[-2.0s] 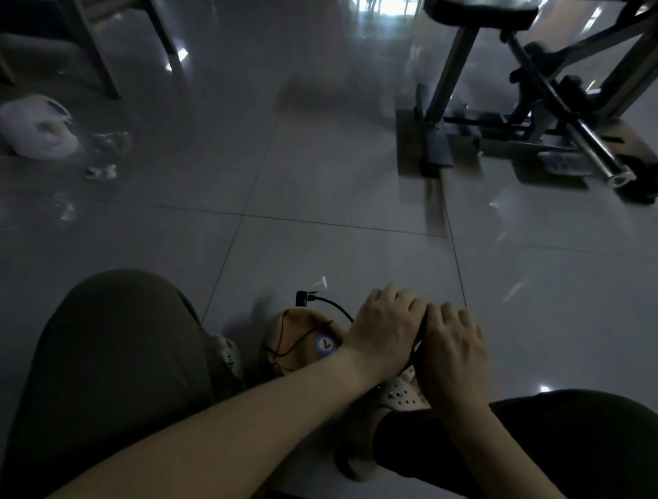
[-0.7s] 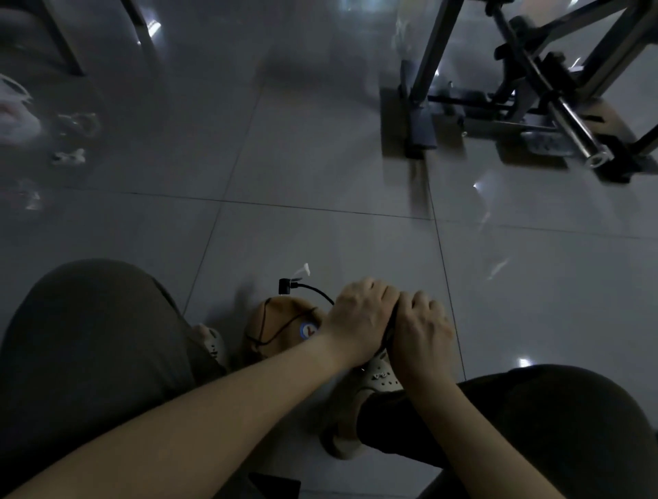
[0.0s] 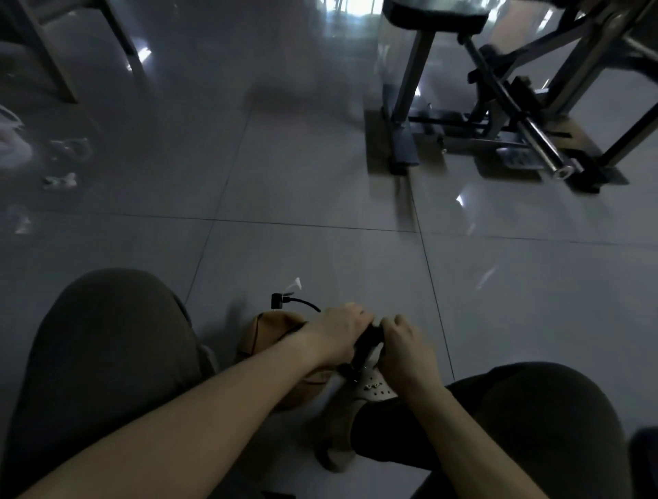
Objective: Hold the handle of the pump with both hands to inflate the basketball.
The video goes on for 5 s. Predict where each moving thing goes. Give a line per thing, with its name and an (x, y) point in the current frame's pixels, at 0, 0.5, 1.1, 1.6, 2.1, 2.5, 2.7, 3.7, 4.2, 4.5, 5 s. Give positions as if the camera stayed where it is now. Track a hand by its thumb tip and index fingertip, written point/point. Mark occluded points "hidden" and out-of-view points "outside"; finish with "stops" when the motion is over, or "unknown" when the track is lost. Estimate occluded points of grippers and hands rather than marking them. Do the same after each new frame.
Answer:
black hand air pump: (365, 347) (368, 349) (370, 345) (370, 347) (365, 355) (369, 335) (364, 352) (366, 342) (365, 353) (377, 325) (362, 352)
left hand: (359, 336)/(367, 325) (364, 335)/(360, 328) (371, 331)/(369, 325) (371, 326)/(367, 325) (361, 342)/(365, 335) (371, 305)/(373, 301) (361, 328)/(362, 327) (354, 329)/(358, 321) (357, 338)/(361, 329) (363, 292)/(365, 286) (348, 342)/(344, 332)
right hand: (384, 346)/(381, 334) (384, 352)/(381, 341) (386, 345)/(380, 334) (391, 340)/(384, 340) (373, 355)/(371, 342) (383, 323)/(388, 317) (381, 348)/(378, 345) (389, 343)/(385, 336) (382, 353)/(379, 342) (413, 310)/(415, 291) (382, 357)/(384, 340)

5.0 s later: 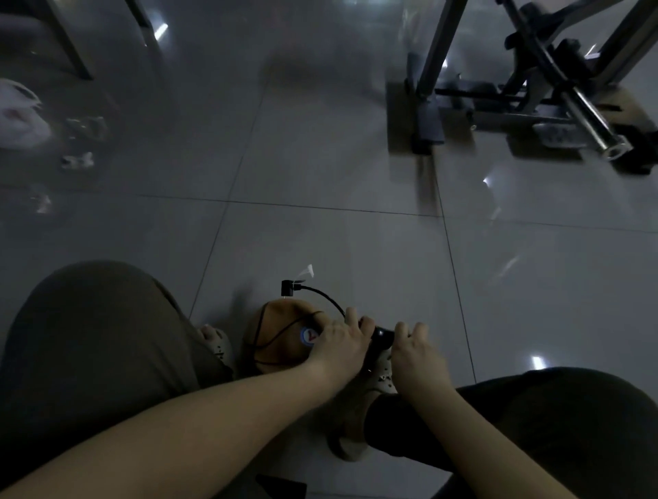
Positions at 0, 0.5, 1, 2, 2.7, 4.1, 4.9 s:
black hand air pump: (377, 347) (399, 322) (380, 346) (379, 350) (388, 341) (384, 340) (382, 341)
left hand: (363, 335)/(359, 325) (394, 299)/(385, 293) (367, 344)/(364, 332) (368, 340)/(373, 332) (381, 332)/(382, 324) (376, 335)/(380, 329) (375, 327)/(376, 325)
right hand: (399, 353)/(401, 335) (427, 316)/(430, 310) (388, 358)/(393, 337) (389, 343)/(382, 338) (400, 340)/(393, 331) (392, 336)/(389, 328) (396, 328)/(392, 329)

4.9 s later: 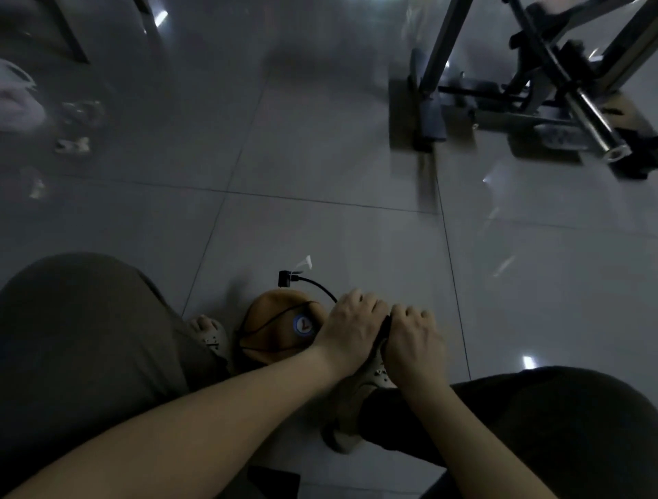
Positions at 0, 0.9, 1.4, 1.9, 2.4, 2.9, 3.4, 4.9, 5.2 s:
black hand air pump: (381, 334) (392, 326) (382, 339) (393, 322) (381, 338) (397, 321) (384, 337) (406, 306) (391, 326)
left hand: (375, 320)/(375, 318) (394, 306)/(386, 301) (377, 324)/(378, 321) (392, 298)/(387, 298) (377, 324)/(375, 320) (399, 299)/(395, 293) (379, 324)/(377, 318) (413, 280)/(411, 267) (390, 313)/(386, 307)
right hand: (395, 322)/(392, 323) (412, 316)/(408, 314) (393, 335)/(390, 330) (414, 314)/(414, 310) (392, 337)/(389, 332) (413, 308)/(415, 300) (393, 337)/(391, 324) (432, 293)/(435, 278) (403, 322)/(400, 317)

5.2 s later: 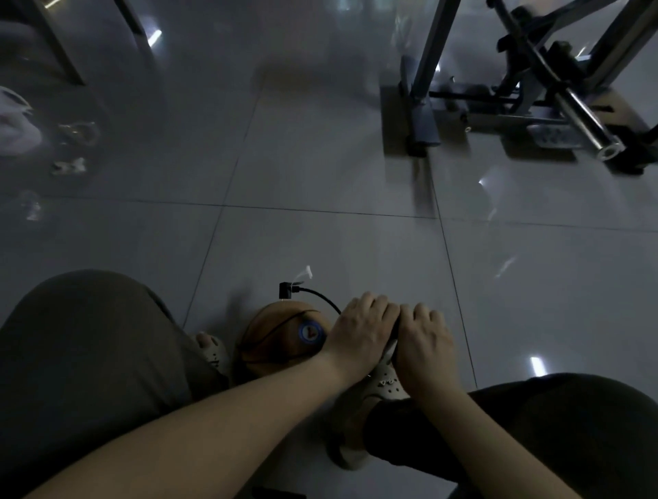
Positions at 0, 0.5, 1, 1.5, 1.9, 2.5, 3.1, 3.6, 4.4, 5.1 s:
black hand air pump: (392, 337) (388, 343) (394, 329) (379, 344) (373, 357) (392, 309) (383, 341) (396, 311) (381, 344) (388, 332)
left hand: (390, 324)/(386, 319) (389, 337)/(390, 323) (393, 313)/(387, 310) (382, 331)/(382, 319) (366, 346)/(383, 326) (393, 274)/(397, 267) (374, 336)/(376, 331) (389, 283)/(394, 276) (375, 343)/(378, 331) (381, 313)/(381, 310)
right hand: (404, 333)/(400, 328) (399, 345)/(394, 332) (412, 323)/(411, 316) (398, 344)/(395, 329) (394, 363)/(392, 330) (429, 283)/(421, 277) (395, 333)/(390, 327) (427, 298)/(421, 288) (383, 337)/(387, 325) (405, 318)/(402, 320)

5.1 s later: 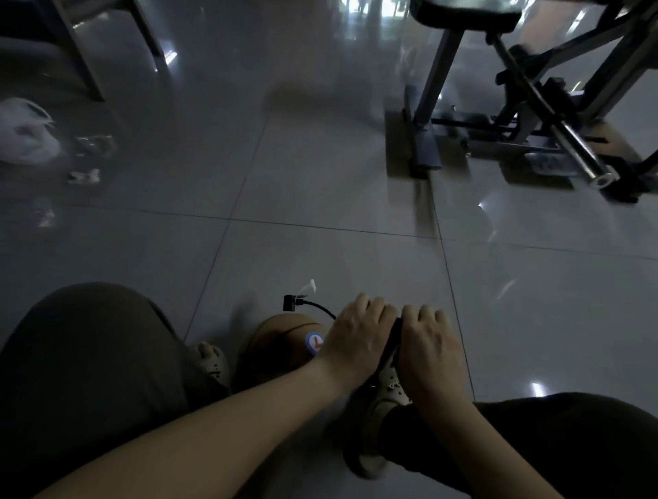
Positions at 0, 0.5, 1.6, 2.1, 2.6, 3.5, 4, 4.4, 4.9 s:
black hand air pump: (391, 345) (386, 355) (386, 355) (399, 328) (387, 353) (390, 340) (383, 360) (398, 334) (376, 374)
left hand: (384, 326)/(384, 323) (375, 353)/(381, 338) (378, 346)/(381, 337) (402, 306)/(400, 294) (377, 344)/(382, 333) (387, 324)/(385, 313) (378, 346)/(381, 333) (403, 314)/(398, 297) (370, 356)/(373, 345)
right hand: (407, 332)/(405, 333) (394, 357)/(390, 345) (393, 352)/(393, 347) (423, 314)/(425, 303) (399, 346)/(398, 337) (407, 332)/(409, 327) (389, 358)/(392, 343) (419, 337)/(420, 303) (381, 364)/(389, 351)

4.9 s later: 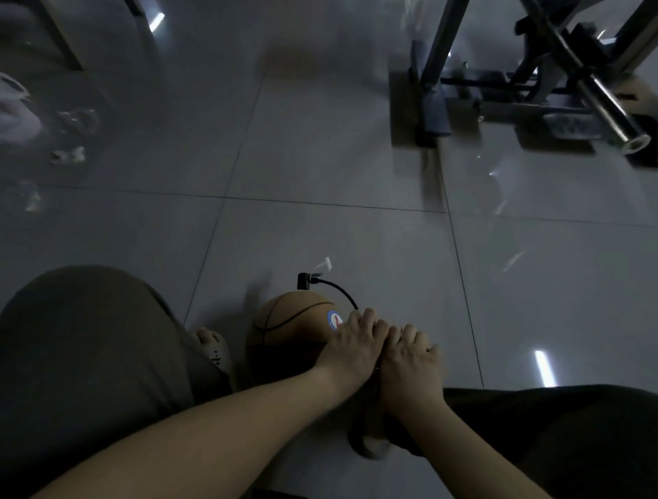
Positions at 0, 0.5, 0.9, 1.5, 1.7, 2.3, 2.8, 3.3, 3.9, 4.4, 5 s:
black hand air pump: (378, 365) (401, 322) (380, 346) (403, 321) (396, 331) (392, 345) (400, 328) (390, 347) (397, 331) (387, 353) (397, 333)
left hand: (372, 345)/(375, 334) (393, 287)/(398, 274) (378, 318)/(380, 303) (391, 294)/(398, 287) (380, 303)/(390, 294) (377, 335)/(378, 324) (389, 292)/(394, 289) (376, 341)/(379, 329) (394, 303)/(392, 297) (372, 340)/(371, 340) (392, 306)/(390, 298)
right hand: (384, 355)/(392, 340) (433, 320)/(424, 282) (390, 362)/(407, 321) (437, 320)/(426, 295) (432, 322)/(433, 310) (408, 351)/(412, 334) (436, 314)/(437, 302) (406, 345)/(410, 334) (438, 317)/(436, 314) (403, 352)/(405, 342) (429, 314)/(433, 316)

